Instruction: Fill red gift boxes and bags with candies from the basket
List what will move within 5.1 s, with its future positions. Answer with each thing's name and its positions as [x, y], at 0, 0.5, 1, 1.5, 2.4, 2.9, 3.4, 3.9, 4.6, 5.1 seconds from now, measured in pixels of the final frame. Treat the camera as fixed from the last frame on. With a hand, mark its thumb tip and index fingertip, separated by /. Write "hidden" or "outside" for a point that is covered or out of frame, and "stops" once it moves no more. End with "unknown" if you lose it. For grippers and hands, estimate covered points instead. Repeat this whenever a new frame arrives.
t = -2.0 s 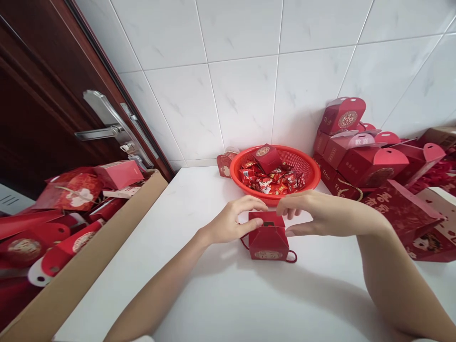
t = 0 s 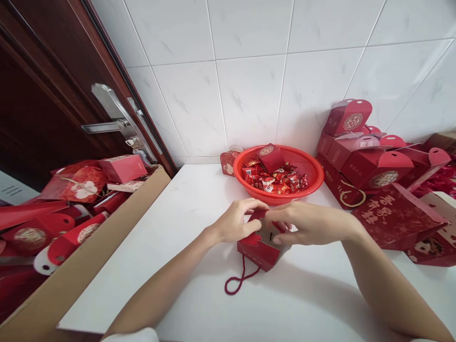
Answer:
red gift box with cord handles: [263, 241] [266, 245] [260, 244] [263, 242] [251, 201] [254, 200] [255, 201] [256, 201] [256, 197] [238, 182]
left hand: [258, 224]/[272, 216] [263, 231]/[272, 228] [268, 242]/[272, 223] [267, 264]/[272, 214] [259, 219]/[261, 189] [262, 221]/[260, 191] [264, 221]/[260, 192] [267, 224]/[261, 193] [262, 221]/[248, 177] [215, 167]/[230, 165]
right hand: [279, 239]/[278, 241] [278, 234]/[273, 234] [270, 240]/[273, 243] [274, 233]/[270, 222] [256, 199]/[256, 168] [257, 193]/[260, 165] [257, 194]/[261, 170] [258, 194]/[262, 173] [274, 176]/[264, 160] [275, 185]/[265, 163]

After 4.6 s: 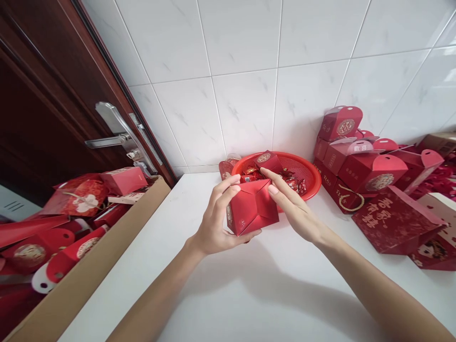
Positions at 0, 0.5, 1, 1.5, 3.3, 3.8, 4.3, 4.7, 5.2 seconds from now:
red gift box with cord handles: [252, 206] [236, 191] [251, 205] [257, 240] [258, 237] [269, 259] [268, 251] [269, 248] [269, 242]
left hand: [260, 229]/[242, 187] [212, 177]/[227, 175] [240, 191]/[253, 198] [252, 214]/[255, 209] [254, 246]/[248, 219] [254, 259]/[251, 221] [249, 235]/[255, 224] [247, 233]/[253, 228] [247, 226]/[246, 228]
right hand: [269, 184]/[260, 168] [270, 194]/[261, 172] [270, 196]/[267, 193] [261, 204]/[279, 211] [277, 223]/[266, 234] [272, 263]/[278, 259] [273, 251]/[267, 253] [280, 256]/[285, 266] [282, 252]/[281, 211]

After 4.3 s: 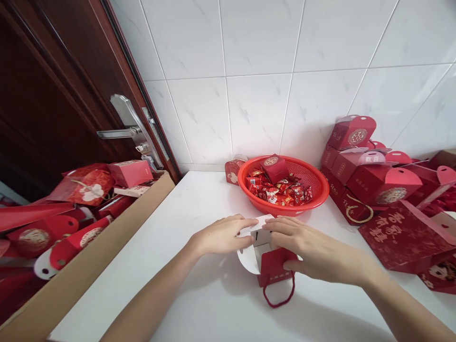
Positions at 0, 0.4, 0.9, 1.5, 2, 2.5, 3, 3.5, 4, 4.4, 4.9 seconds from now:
red gift box with cord handles: [271, 256] [272, 254] [271, 247] [264, 239] [261, 237] stops
handful of wrapped candies: hidden hidden hidden hidden hidden hidden [285, 178] [282, 176] [294, 168] [301, 167] [310, 164]
left hand: [254, 238]/[259, 227] [252, 236]/[257, 232] [252, 229]/[250, 231] [253, 215]/[251, 207] [261, 187]/[266, 185] [266, 203]/[271, 196] [278, 185]/[282, 179] [279, 178]/[278, 176] [265, 191]/[274, 184] [272, 201]/[272, 196] [275, 196]/[273, 198]
right hand: [279, 258]/[273, 259] [287, 263]/[290, 275] [286, 259]/[287, 217] [297, 215]/[305, 222] [293, 188]/[289, 184] [295, 200]/[288, 197] [283, 182]/[280, 182] [280, 171]/[279, 179] [293, 169]/[298, 164] [299, 167]/[305, 166] [308, 164]/[318, 167]

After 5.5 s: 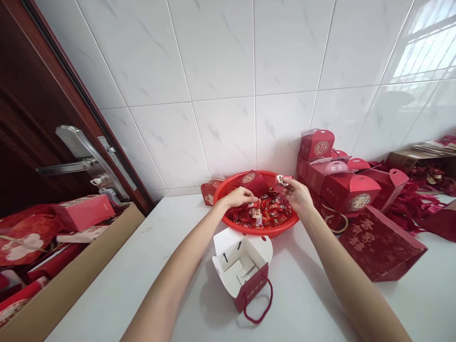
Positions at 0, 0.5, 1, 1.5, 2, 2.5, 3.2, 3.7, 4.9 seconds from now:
handful of wrapped candies: [283, 181] [274, 185] [273, 187] [268, 196] [273, 188] [287, 183] [280, 185] [259, 207] [230, 282]
red candy packet with gold lettering: hidden hidden hidden hidden hidden hidden [245, 191] [236, 205] [238, 254]
left hand: [261, 201]/[254, 205] [252, 205]/[256, 204] [257, 218]/[257, 212] [260, 197]/[259, 197] [240, 201]/[244, 202] [239, 208]/[243, 206] [251, 193]/[248, 190] [226, 212]/[235, 214] [215, 233]/[227, 237]
right hand: [280, 178]/[285, 180] [271, 189]/[277, 185] [271, 187]/[278, 186] [266, 196]/[269, 194] [272, 187]/[276, 188] [286, 179]/[290, 179] [278, 181]/[282, 181] [255, 212]/[258, 209] [237, 246]/[231, 238]

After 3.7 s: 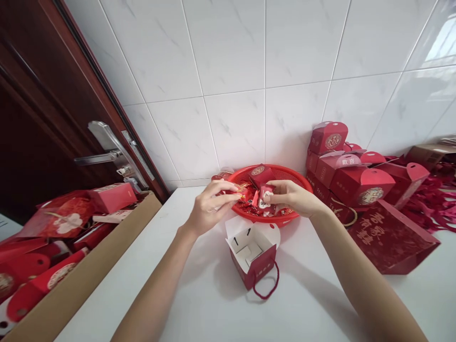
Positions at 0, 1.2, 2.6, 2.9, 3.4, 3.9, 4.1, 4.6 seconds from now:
red gift box with cord handles: [253, 253] [253, 253] [249, 271] [249, 270] [242, 265] [236, 260] [235, 259] [239, 260]
handful of wrapped candies: [266, 195] [238, 259] hidden hidden hidden hidden hidden hidden
red candy packet with gold lettering: [244, 193] [246, 236] hidden hidden hidden hidden hidden hidden
left hand: [235, 199]/[243, 201] [226, 216]/[236, 220] [235, 274]/[240, 264] [245, 274]/[254, 249] [242, 270]/[239, 250] [238, 263]/[233, 247] [238, 259]/[233, 248] [233, 235]/[247, 203]
right hand: [262, 200]/[265, 198] [245, 230]/[240, 223] [263, 246]/[259, 248] [263, 257]/[266, 263] [271, 255]/[274, 265] [269, 276]/[264, 264] [272, 275]/[260, 258] [236, 233]/[247, 235]

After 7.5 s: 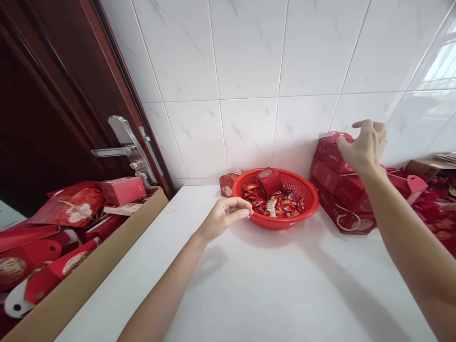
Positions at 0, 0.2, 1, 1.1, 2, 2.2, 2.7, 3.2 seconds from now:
red gift box with double-happiness label: [124, 191] [124, 191] [124, 191] [124, 191] [119, 175] [144, 176] [257, 241] [266, 261]
right hand: [336, 136]/[350, 129] [283, 186]/[282, 189] [243, 312]/[233, 316] [241, 309]/[232, 313] [240, 306]/[232, 308] [236, 295]/[236, 297] [281, 220]/[254, 226] [277, 238]/[272, 229]

